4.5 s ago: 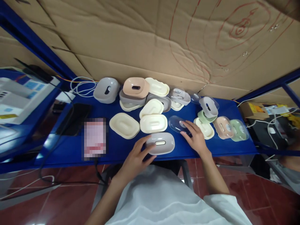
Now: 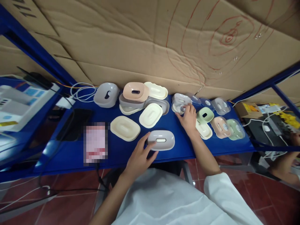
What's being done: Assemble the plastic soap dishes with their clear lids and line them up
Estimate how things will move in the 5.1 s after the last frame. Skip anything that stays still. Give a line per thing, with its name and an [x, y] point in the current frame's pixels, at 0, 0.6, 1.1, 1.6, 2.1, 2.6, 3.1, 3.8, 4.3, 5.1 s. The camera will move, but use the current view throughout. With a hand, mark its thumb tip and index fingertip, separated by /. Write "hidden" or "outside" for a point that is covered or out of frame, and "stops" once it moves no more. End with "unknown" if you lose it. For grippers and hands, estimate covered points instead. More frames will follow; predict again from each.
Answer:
grey soap dish tray: [161, 140] [157, 141] [158, 142] [160, 142] [163, 144] [248, 113] [233, 110] stops
clear lid: [181, 105] [159, 139] [160, 140] [160, 140] [164, 142] [248, 111] [233, 109] stops
green soap dish tray: [205, 115] [205, 115] [205, 115] [205, 115] [205, 115] [205, 115] [205, 115] [202, 116] [171, 132] [164, 143]
cream soap dish base: [204, 129] [204, 129] [204, 129] [204, 129] [204, 129] [204, 129] [204, 129] [204, 129] [171, 141] hidden
cream soap dish base: [150, 115] [150, 115] [150, 115] [150, 115] [150, 115] [150, 115] [150, 115] [150, 115] [150, 115] [173, 124]
cream soap dish base: [125, 128] [125, 128] [125, 128] [125, 128] [125, 128] [125, 128] [143, 138] [144, 140] [129, 136] [129, 136]
left hand: [155, 151]/[156, 143] [154, 150]/[149, 134] [154, 152]/[152, 135] [155, 152]/[152, 135] [155, 152]/[153, 136] [149, 144]/[149, 135] [141, 151]/[149, 145] [155, 153]/[165, 148] [164, 146]/[168, 138] [155, 152]/[157, 146]
right hand: [176, 113]/[183, 108] [162, 151]/[156, 141] [163, 152]/[159, 143] [163, 154]/[158, 145] [165, 152]/[160, 143] [240, 115]/[253, 112] [234, 110]/[237, 108] [201, 127]/[197, 118] [170, 145]/[163, 141] [174, 133]/[173, 132]

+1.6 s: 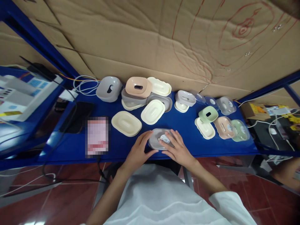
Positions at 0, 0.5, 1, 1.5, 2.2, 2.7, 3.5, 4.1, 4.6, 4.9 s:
grey soap dish tray: [161, 139] [164, 141] [255, 113] [239, 110] stops
clear lid: [162, 137] [165, 139] [255, 111] [240, 108] stops
green soap dish tray: [208, 114] [208, 114] [208, 114] [208, 114] [205, 114] [172, 130] [165, 140] [164, 138] [165, 132] [164, 131]
cream soap dish base: [205, 128] [205, 128] [205, 128] [205, 128] [205, 128] [172, 138] hidden hidden hidden hidden
clear lid: [200, 98] [200, 98] [200, 98] [200, 98] [200, 98] [200, 98] [200, 98] [200, 98] [195, 107] [184, 110]
cream soap dish base: [153, 111] [153, 111] [153, 111] [153, 111] [153, 111] [153, 111] [175, 121] [192, 127] stops
cream soap dish base: [127, 123] [127, 123] [127, 123] [144, 134] [145, 136] [130, 132] stops
left hand: [156, 149]/[153, 132] [156, 149]/[154, 133] [150, 140]/[151, 131] [142, 147]/[150, 141] [155, 150]/[166, 145] [166, 143]/[170, 135] [156, 149]/[158, 143] [155, 147]/[158, 141] [157, 140]/[158, 134] [156, 139]/[157, 133]
right hand: [164, 151]/[159, 142] [166, 149]/[161, 140] [246, 116]/[261, 112] [241, 109]/[244, 107] [204, 126]/[201, 116] [172, 143]/[164, 138] [176, 130]/[175, 129] [179, 108]/[176, 102] [191, 110]/[195, 101] [183, 117]/[187, 106]

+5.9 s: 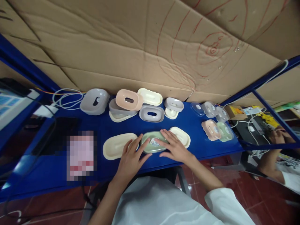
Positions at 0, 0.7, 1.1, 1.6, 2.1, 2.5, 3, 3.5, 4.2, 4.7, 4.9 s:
green soap dish tray: [154, 142] [159, 145] [200, 108] [194, 108] stops
clear lid: [155, 141] [159, 144] [200, 107] [195, 106] stops
cream soap dish base: [181, 136] [181, 136] [181, 136] [182, 136] [170, 149] [154, 150] [157, 153] hidden hidden hidden hidden
grey soap dish tray: [152, 114] [152, 114] [152, 114] [152, 114] [153, 114] [167, 128] [158, 141] [154, 146] [153, 147] [153, 149] [155, 149]
clear lid: [197, 109] [197, 109] [197, 109] [197, 109] [197, 109] [197, 109] [197, 109] [188, 119] [153, 145] [154, 148] [156, 147]
cream soap dish base: [120, 146] [120, 146] [120, 147] [145, 143] [123, 133] stops
left hand: [150, 152]/[150, 139] [151, 154]/[150, 141] [135, 151]/[134, 144] [144, 154]/[151, 147] [157, 162]/[159, 155] [143, 160]/[144, 157] [148, 157]/[152, 148] [149, 158]/[152, 152] [146, 156]/[146, 139] [147, 159]/[147, 142] [148, 159]/[148, 143]
right hand: [161, 151]/[157, 138] [169, 156]/[168, 133] [197, 110]/[206, 103] [183, 134]/[182, 128] [162, 127]/[158, 122] [182, 125]/[179, 121] [164, 154]/[158, 147] [180, 124]/[184, 116] [157, 158]/[149, 149] [161, 159]/[151, 154] [162, 159]/[152, 155]

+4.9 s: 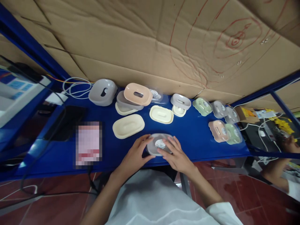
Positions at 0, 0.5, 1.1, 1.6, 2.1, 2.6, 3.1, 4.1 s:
grey soap dish tray: [160, 145] [163, 146] [164, 145] [190, 125] [195, 125] stops
clear lid: [160, 144] [163, 145] [164, 144] [190, 123] [196, 123] stops
grey soap dish tray: [180, 101] [180, 101] [180, 101] [180, 101] [180, 101] [180, 104] [151, 148] [149, 144]
cream soap dish base: [179, 111] [179, 111] [179, 111] [179, 111] [171, 127] [165, 141] [151, 159] hidden
left hand: [152, 154]/[153, 139] [154, 155]/[157, 141] [154, 154]/[157, 140] [144, 142]/[144, 131] [151, 147]/[154, 135] [161, 152]/[166, 151] [142, 158]/[151, 151] [145, 156]/[150, 146]
right hand: [165, 156]/[156, 151] [167, 157]/[162, 152] [168, 156]/[161, 150] [186, 133]/[186, 121] [172, 140]/[166, 136] [182, 109]/[181, 106] [163, 161]/[154, 158] [155, 161]/[149, 152]

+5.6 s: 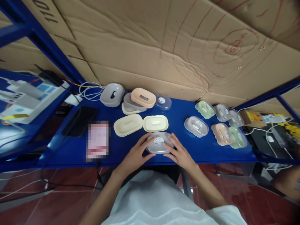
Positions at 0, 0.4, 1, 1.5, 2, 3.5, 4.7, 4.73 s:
grey soap dish tray: [159, 144] [170, 131] [185, 106] stops
clear lid: [159, 142] [171, 128] [186, 105] stops
cream soap dish base: [128, 124] [128, 124] [149, 139] [145, 135] [146, 137] [146, 138] [144, 143] [144, 144]
peach soap dish tray: [143, 97] [143, 97] [143, 97] [143, 97] [143, 97] [143, 97] [145, 135] [145, 135]
cream soap dish base: [156, 123] [156, 123] [158, 116] [160, 119] stops
left hand: [153, 152]/[155, 137] [148, 146]/[147, 131] [145, 149]/[151, 145] [142, 145]/[147, 142] [143, 146]/[147, 144] [147, 150]/[150, 146] [140, 146]/[141, 136] [140, 146]/[142, 136]
right hand: [165, 155]/[162, 144] [176, 141]/[175, 130] [161, 128]/[157, 120] [163, 102]/[161, 99] [165, 116]/[164, 109] [168, 151]/[162, 149] [157, 145]/[149, 141] [157, 145]/[149, 141]

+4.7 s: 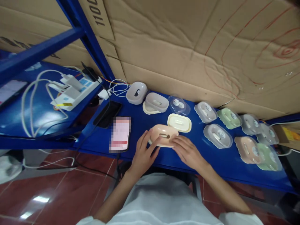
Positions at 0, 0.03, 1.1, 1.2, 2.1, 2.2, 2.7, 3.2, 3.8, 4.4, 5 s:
peach soap dish tray: [164, 136] [163, 136] [164, 139] [164, 139] [192, 138] [195, 133] [202, 124] stops
clear lid: [181, 107] [181, 107] [169, 131] [166, 137] [193, 137] [196, 132] [202, 123] stops
clear lid: [176, 103] [176, 103] [176, 103] [176, 103] [176, 103] [176, 103] [179, 113] [177, 129] [185, 133] stops
cream soap dish base: [180, 122] [180, 122] [180, 122] [180, 122] [176, 118] [175, 118] [161, 140] [162, 143] [151, 149] [157, 133] [153, 138]
cream soap dish base: [150, 110] [150, 110] [150, 110] [150, 110] [150, 110] [150, 110] [150, 110] [150, 110] [151, 111] [171, 151] [164, 148]
grey soap dish tray: [157, 103] [157, 103] [157, 103] [157, 103] [157, 103] [157, 103] [157, 103] [157, 103] [157, 103] [157, 103] [171, 102]
left hand: [157, 146]/[161, 137] [158, 146]/[161, 137] [160, 148]/[155, 133] [159, 148]/[155, 133] [171, 138]/[179, 128] [172, 137]/[179, 128] [157, 154]/[161, 146] [156, 147]/[158, 140] [143, 157]/[147, 154] [157, 144]/[161, 136] [159, 158]/[161, 156]
right hand: [176, 148]/[168, 143] [175, 148]/[167, 143] [174, 142]/[172, 129] [171, 152]/[166, 140] [189, 149]/[194, 137] [193, 142]/[197, 130] [176, 120]/[176, 111] [172, 125]/[167, 117] [158, 121]/[155, 118] [188, 150]/[182, 139] [180, 114]/[175, 107]

